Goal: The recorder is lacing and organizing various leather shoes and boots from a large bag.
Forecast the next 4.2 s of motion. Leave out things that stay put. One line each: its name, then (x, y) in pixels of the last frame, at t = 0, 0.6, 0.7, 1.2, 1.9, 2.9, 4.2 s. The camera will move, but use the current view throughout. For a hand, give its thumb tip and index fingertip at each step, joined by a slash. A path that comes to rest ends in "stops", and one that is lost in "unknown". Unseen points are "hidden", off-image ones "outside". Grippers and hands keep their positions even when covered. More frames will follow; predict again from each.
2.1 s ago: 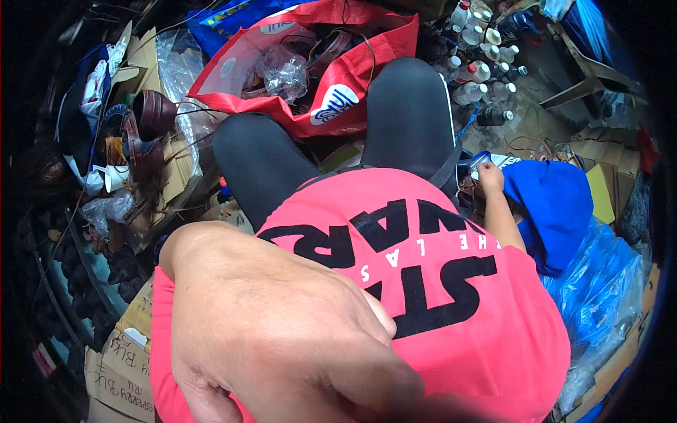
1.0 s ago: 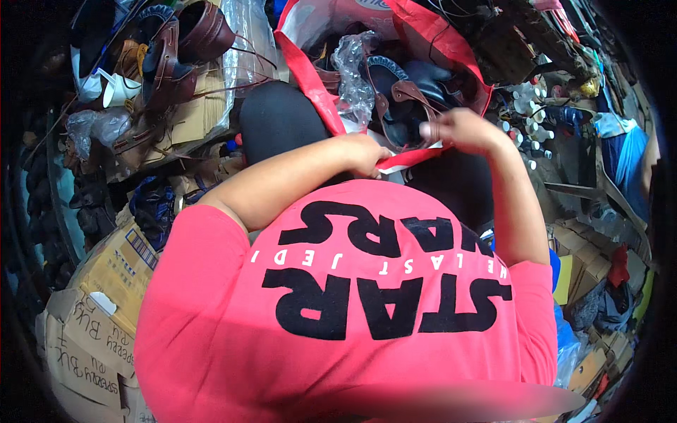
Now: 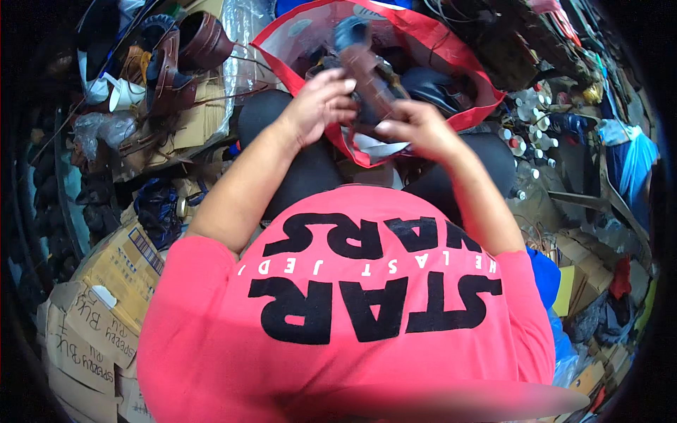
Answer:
brown leather shoe upper with yellow tag: hidden (334, 69) (337, 62) (305, 56) (278, 89) (254, 105) (267, 106)
brown leather shoe upper: (366, 74) (427, 76) (428, 74) (426, 75) (424, 82) (434, 27) outside
crumpled clear plastic: (357, 71) (366, 71) (380, 60) hidden hidden hidden hidden
left hand: (345, 79)/(349, 73) (338, 63)/(327, 61) (318, 34)/(321, 43) (220, 43)/(253, 36) (283, 153)/(283, 118) (331, 153)/(322, 127) (312, 165)/(306, 139)
right hand: (381, 127)/(386, 118) (454, 59)/(435, 67) (454, 59)/(436, 66) (448, 57)/(431, 64) (460, 97)/(452, 89) (508, 43)/(462, 27) outside

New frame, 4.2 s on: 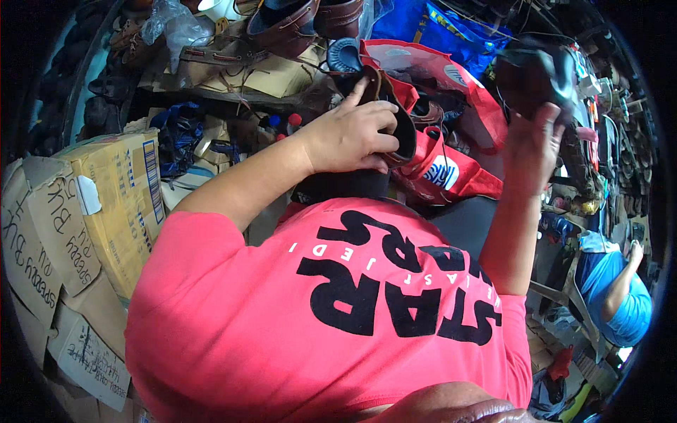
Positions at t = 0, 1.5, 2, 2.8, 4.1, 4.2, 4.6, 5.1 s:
brown leather shoe upper with yellow tag: (370, 100) (342, 109) (354, 118) (347, 118) (362, 152) (354, 136) (355, 130) (372, 140)
brown leather shoe upper: (534, 79) (361, 84) (378, 103) (368, 105) (372, 131) (365, 116) (366, 111) (387, 124)
left hand: (379, 170)/(388, 146) (371, 163)/(366, 127) (360, 185)/(353, 162) (367, 191)/(342, 167) (400, 111)/(394, 79) (343, 20)/outside (337, 83)/(333, 88) (363, 82)/(372, 100)
right hand: (538, 107)/(533, 84) (437, 145)/(434, 133) (373, 114)/(364, 98) (534, 91)/(518, 66) (393, 127)/(391, 105) (390, 134)/(386, 113) (417, 98)/(411, 105) (458, 82)/(442, 88)

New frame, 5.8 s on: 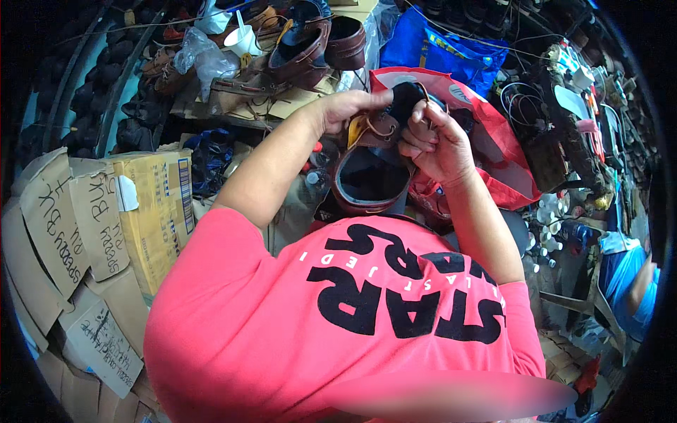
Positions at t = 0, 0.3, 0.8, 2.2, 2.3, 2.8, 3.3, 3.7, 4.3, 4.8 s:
brown leather shoe upper with yellow tag: (370, 159) (374, 158) (375, 187) (376, 166) (377, 165) (380, 152) (380, 152) (416, 145) (428, 160) (397, 150)
brown leather shoe upper: (381, 143) (387, 143) (385, 176) (385, 148) (386, 147) (390, 134) (390, 131) (429, 137) (444, 152) (412, 137)
left hand: (388, 103)/(394, 119) (380, 100)/(382, 96) (487, 166)/(500, 164) (421, 106)/(424, 110) (417, 111)/(425, 109) (391, 59)/(385, 55) (317, 34)/(312, 42) (375, 113)/(377, 65) (450, 138)/(443, 97) (411, 107)/(410, 85)
right hand: (435, 105)/(421, 116) (444, 104)/(430, 112) (414, 92)/(394, 91) (424, 134)/(423, 124) (426, 130)/(426, 124) (448, 123)/(445, 122) (455, 159)/(450, 183) (448, 186)/(443, 172) (452, 142)/(442, 137) (425, 149)/(425, 125)

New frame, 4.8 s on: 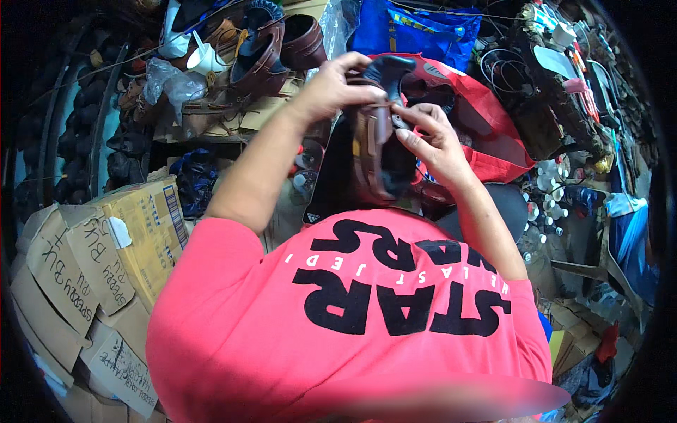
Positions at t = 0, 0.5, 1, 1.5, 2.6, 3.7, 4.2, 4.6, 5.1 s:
brown leather shoe upper with yellow tag: (370, 143) (355, 142) (350, 165) (366, 157) (371, 155) (365, 156) (353, 148) (363, 146) (397, 138)
brown leather shoe upper: (384, 127) (361, 125) (360, 152) (374, 143) (377, 138) (369, 139) (351, 125) (364, 127) (412, 128)
left hand: (378, 95)/(374, 72) (327, 85)/(311, 93) (380, 100)/(370, 84) (372, 94)/(380, 80) (373, 110)/(383, 97) (373, 74)/(379, 92) (336, 56)/(324, 67) (349, 82)/(337, 78) (358, 98)/(361, 64)
right hand: (399, 137)/(396, 111) (432, 137)/(425, 134) (365, 111)/(351, 109) (394, 82)/(379, 91) (389, 111)/(395, 95) (372, 113)/(378, 95) (400, 140)/(407, 139) (417, 148)/(414, 141) (425, 173)/(418, 151)

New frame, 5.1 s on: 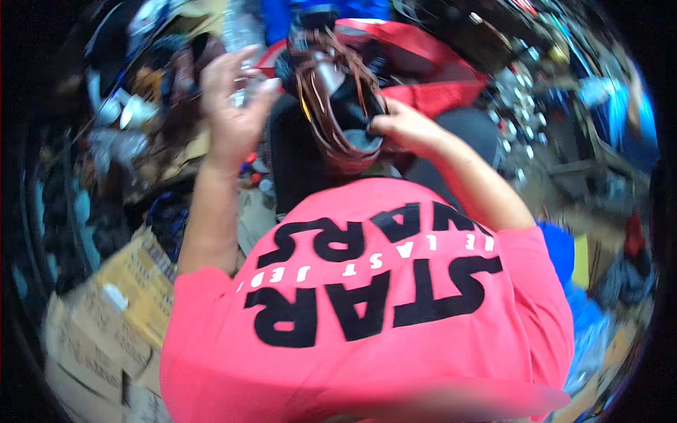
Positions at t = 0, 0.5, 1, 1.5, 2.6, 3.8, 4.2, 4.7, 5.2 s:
red shopping bag: (413, 69) (413, 69) (413, 69) (371, 79) (368, 90) (367, 70) stops
brown leather shoe upper with yellow tag: (330, 106) (520, 193) (457, 243) hidden hidden hidden hidden hidden hidden
brown leather shoe upper: (341, 90) (530, 189) (462, 236) hidden hidden hidden hidden hidden hidden
brown leather shoe upper: hidden hidden hidden hidden (407, 111) (473, 78) (527, 103) (399, 25) (318, 83)
brown leather shoe upper: hidden hidden hidden (360, 65) (360, 65) (360, 65) (359, 65) (269, 83) (273, 132)
left hand: (268, 85)/(256, 52) (328, 89)/(335, 62) (369, 81)/(380, 62) (353, 115)/(346, 87) (392, 121)/(379, 119) (340, 57)/(330, 58) (337, 85)/(330, 79) (336, 119)/(324, 106) (313, 149)/(281, 104)
right hand: (371, 128)/(358, 110) (516, 211)/(514, 205) (464, 258)/(468, 257) (500, 150)/(503, 142) (404, 178)/(402, 176) (527, 89)/(508, 73) (539, 116)/(540, 93) (400, 63)/(395, 36) (324, 115)/(318, 104)

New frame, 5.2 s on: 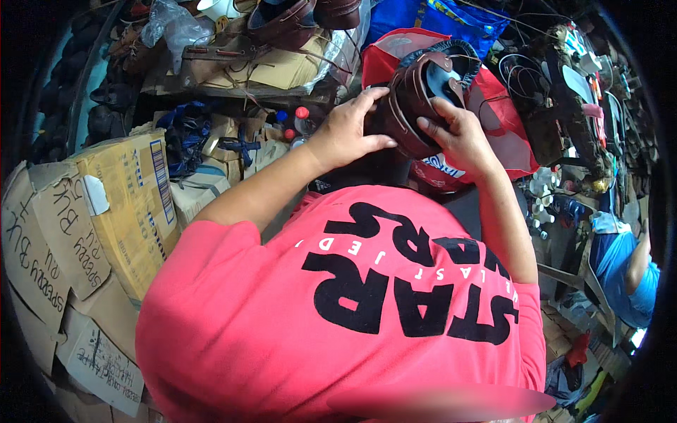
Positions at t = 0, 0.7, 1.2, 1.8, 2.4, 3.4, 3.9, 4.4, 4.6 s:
brown leather shoe upper: (432, 95) (443, 103) (421, 96) (402, 95) (404, 92) (402, 105) (395, 99) (408, 102) (411, 108)
brown leather shoe upper: (394, 116) (410, 128) (398, 128) (397, 123) (401, 124) (404, 137) (390, 132) (400, 130) (404, 136)
left hand: (390, 146)/(386, 88) (441, 55)/(435, 72) (366, 28)/(349, 28) (379, 171)/(373, 144) (368, 162)/(363, 144) (382, 85)/(368, 88) (379, 33)/(402, 51) (414, 25)/(419, 31) (463, 0)/(465, 17)
right hand: (420, 125)/(418, 111) (417, 172)/(415, 148) (415, 177)/(415, 154) (431, 109)/(429, 108) (455, 98)/(442, 94) (439, 77)/(453, 69) (458, 70)/(445, 81) (491, 51)/(494, 47) (451, 53)/(451, 33)

